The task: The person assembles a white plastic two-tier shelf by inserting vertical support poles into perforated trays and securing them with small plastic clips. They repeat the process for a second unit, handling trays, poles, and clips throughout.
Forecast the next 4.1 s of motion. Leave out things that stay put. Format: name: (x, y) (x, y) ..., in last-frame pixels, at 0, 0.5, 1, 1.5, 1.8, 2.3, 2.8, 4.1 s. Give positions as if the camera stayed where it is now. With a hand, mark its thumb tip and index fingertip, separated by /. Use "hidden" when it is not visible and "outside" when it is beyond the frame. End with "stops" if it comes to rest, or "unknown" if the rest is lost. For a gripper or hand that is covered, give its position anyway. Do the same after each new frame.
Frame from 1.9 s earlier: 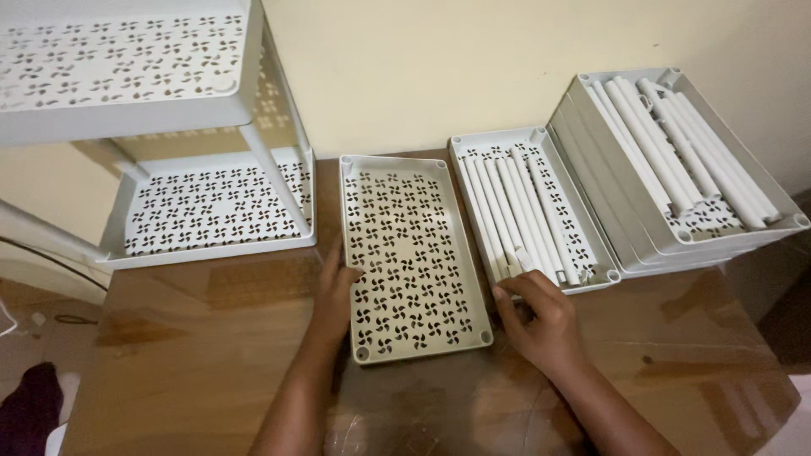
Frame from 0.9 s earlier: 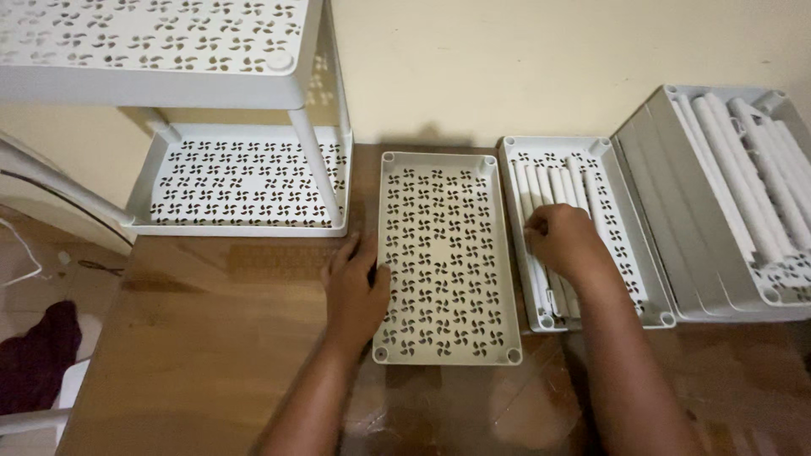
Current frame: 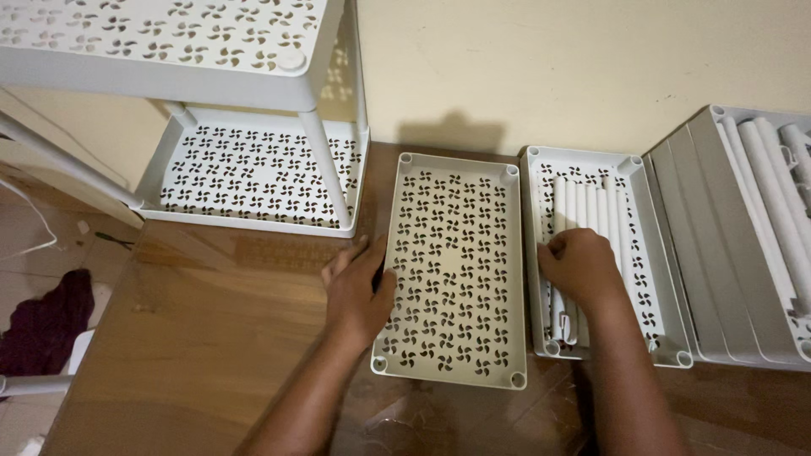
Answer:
perforated plastic tray: (452, 263) (457, 273) (465, 285) (461, 278) (462, 280) (463, 276) (454, 242) (457, 243)
white plastic pole: (560, 250) (553, 234) (518, 239) (516, 235) (522, 231) (547, 219) (585, 218) (612, 329)
left hand: (389, 273)/(385, 236) (397, 270)/(388, 232) (402, 276)/(394, 239) (398, 287)/(395, 239) (428, 297)/(434, 265) (482, 406)/(534, 388) (465, 373)/(505, 348) (476, 365)/(493, 341)
right hand: (540, 250)/(551, 252) (553, 227)/(556, 238) (528, 240)/(518, 242) (514, 239)/(510, 237) (521, 238)/(517, 235) (542, 224)/(535, 221) (578, 227)/(565, 218) (549, 322)/(540, 355)

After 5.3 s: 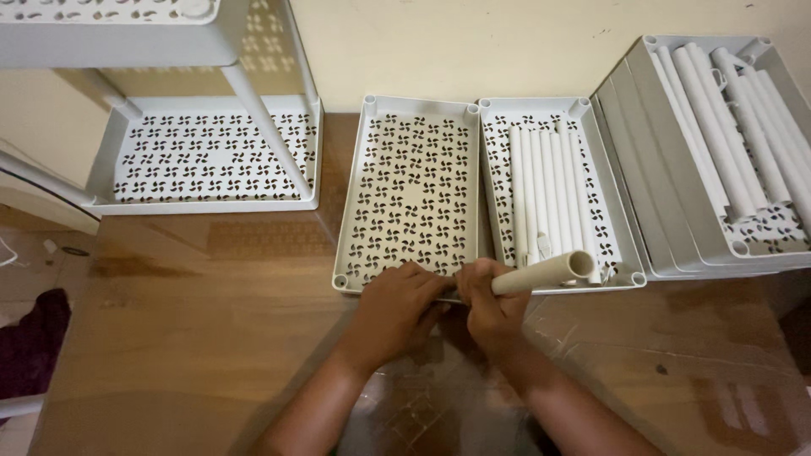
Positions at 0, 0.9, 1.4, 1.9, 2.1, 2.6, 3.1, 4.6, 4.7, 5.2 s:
white plastic pole: (522, 280) (517, 278) (515, 266) (515, 272) (513, 269) (503, 270) (502, 271) (517, 279) stops
white plastic pole: (520, 198) (520, 198) (520, 198) (520, 198) (520, 198) (520, 198) (520, 198) (520, 198) (520, 198) (496, 202)
right hand: (481, 266)/(476, 300) (475, 278)/(495, 308) (480, 261)/(485, 297) (486, 254)/(478, 289) (488, 248)/(476, 287) (454, 267)/(469, 295) (459, 279)/(474, 308) (539, 233)/(499, 239) (504, 210)/(499, 218) (504, 214)/(510, 207)

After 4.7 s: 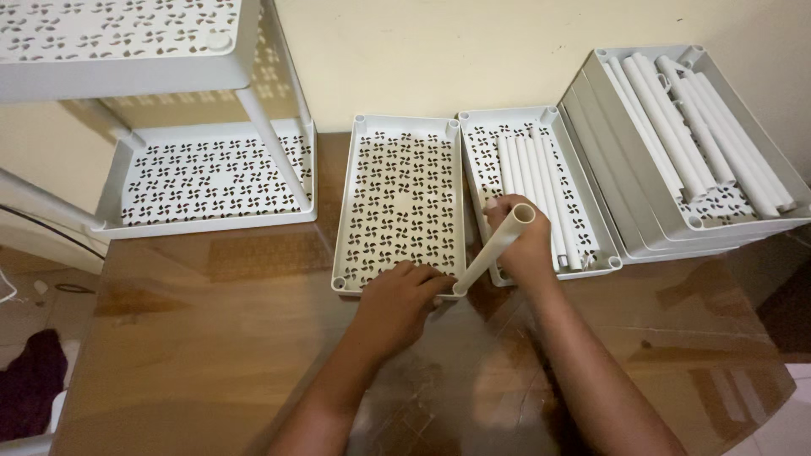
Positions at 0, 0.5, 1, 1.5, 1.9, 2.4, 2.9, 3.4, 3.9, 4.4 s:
perforated plastic tray: (403, 203) (402, 199) (405, 198) (403, 214) (409, 224) (411, 245) (397, 259) (404, 275) (400, 277) (393, 307)
white plastic pole: (483, 194) (480, 194) (485, 197) (479, 208) (556, 179) outside outside outside outside (359, 449)
left hand: (434, 303)/(450, 281) (440, 303)/(450, 282) (428, 303)/(446, 290) (436, 314)/(451, 293) (399, 326)/(397, 285) (376, 324)/(366, 307) (376, 364)/(374, 331) (377, 384)/(387, 352) (377, 386)/(386, 356) (329, 308)/(350, 286)
right hand: (489, 201)/(486, 210) (490, 209)/(496, 204) (490, 218)/(495, 209) (479, 216)/(489, 210) (524, 193)/(530, 181) (582, 385)/(593, 370) (374, 314)/(367, 314) (364, 321)/(386, 359) (364, 328)/(385, 364) (352, 335)/(369, 363)

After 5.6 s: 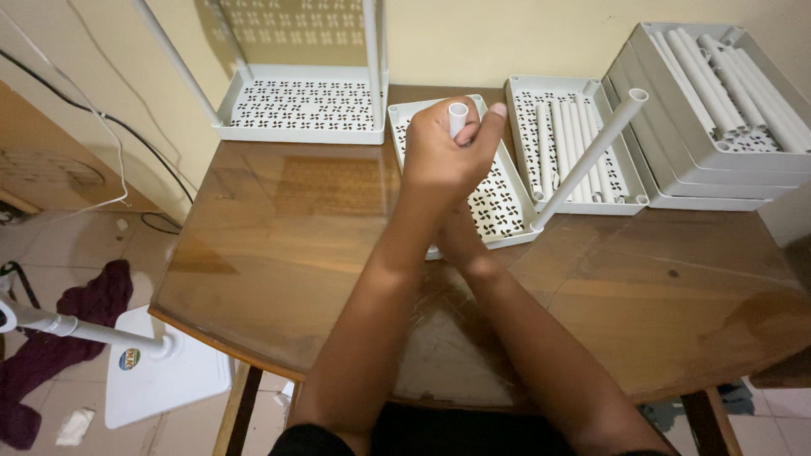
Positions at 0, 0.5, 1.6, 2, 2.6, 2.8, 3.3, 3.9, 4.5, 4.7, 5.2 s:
perforated plastic tray: (461, 174) (470, 174) (468, 173) (468, 170) (454, 168) (454, 167) (449, 171) (466, 188) (473, 194) (473, 192) (466, 185)
white plastic pole: (445, 180) (445, 175) (444, 178) (443, 177) (406, 160) (406, 160) (402, 170) (428, 201) (428, 203) (429, 201) (427, 193)
left hand: (499, 110)/(462, 149) (490, 123)/(459, 140) (470, 162)/(473, 146) (462, 143)/(465, 134) (415, 158)/(430, 155) (413, 160)/(430, 157) (424, 140)/(404, 104) (463, 125)/(456, 157) (458, 158)/(451, 192) (455, 171)/(453, 189) (453, 182)/(441, 188)
right hand: (419, 186)/(422, 174) (422, 184)/(423, 195) (425, 216)/(417, 192) (421, 211)/(412, 190) (408, 243)/(406, 218) (411, 244)/(409, 222) (399, 230)/(398, 203) (396, 232)/(388, 214) (393, 251)/(395, 229) (404, 261)/(401, 227) (407, 255)/(415, 206)

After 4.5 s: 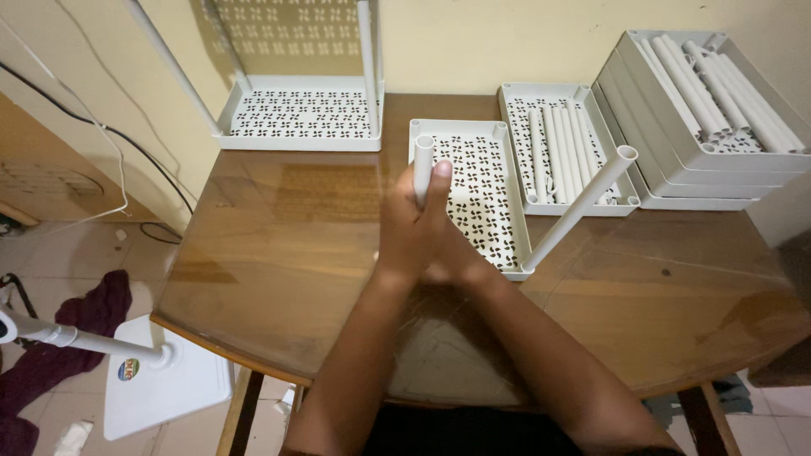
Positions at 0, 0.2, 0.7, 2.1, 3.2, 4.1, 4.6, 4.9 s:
perforated plastic tray: (465, 196) (466, 195) (459, 188) (460, 188) (438, 183) (407, 186) (410, 197) (403, 203)
white plastic pole: (577, 209) (577, 209) (577, 209) (577, 209) (513, 191) (294, 195) stops
white plastic pole: (419, 206) (421, 204) (419, 197) (421, 193) (301, 105) stops
left hand: (448, 161)/(442, 195) (445, 174)/(445, 192) (444, 185)/(433, 191) (447, 195)/(441, 219) (427, 207)/(411, 203) (444, 227)/(441, 242) (462, 223)/(464, 209) (465, 219)/(459, 210)
right hand: (388, 255)/(390, 233) (399, 264)/(396, 231) (402, 259)/(410, 210) (407, 274)/(411, 233) (500, 192)/(484, 196) (442, 226)/(442, 217) (469, 234)/(469, 213) (463, 240)/(461, 221)

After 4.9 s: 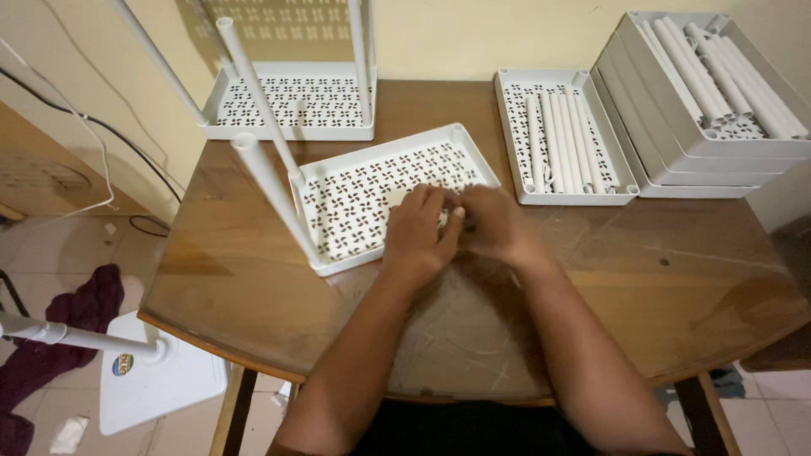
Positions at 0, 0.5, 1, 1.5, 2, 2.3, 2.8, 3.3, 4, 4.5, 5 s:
perforated plastic tray: (395, 196) (394, 214) (399, 214) (399, 213) (397, 212) (399, 218) (387, 235) (376, 249) (372, 261) stops
white plastic pole: (535, 142) (535, 142) (541, 139) (539, 139) (546, 116) (594, 105) (555, 104) (562, 126) (537, 149) (520, 162) (520, 165)
left hand: (459, 213)/(454, 204) (467, 234)/(457, 233) (474, 246)/(464, 238) (472, 247)/(463, 240) (474, 269)/(480, 248) (474, 273)/(471, 254) (490, 244)/(467, 210) (476, 231)/(475, 201) (475, 240)/(480, 216) (475, 238)/(475, 223) (480, 238)/(485, 225)
right hand: (457, 234)/(455, 215) (496, 184)/(497, 177) (537, 183)/(551, 182) (532, 181)/(552, 176) (554, 172)/(567, 164) (532, 172)/(546, 146) (513, 155)/(511, 149) (517, 163)/(518, 150) (503, 159)/(506, 189) (489, 174)/(493, 200) (488, 179)/(495, 204)

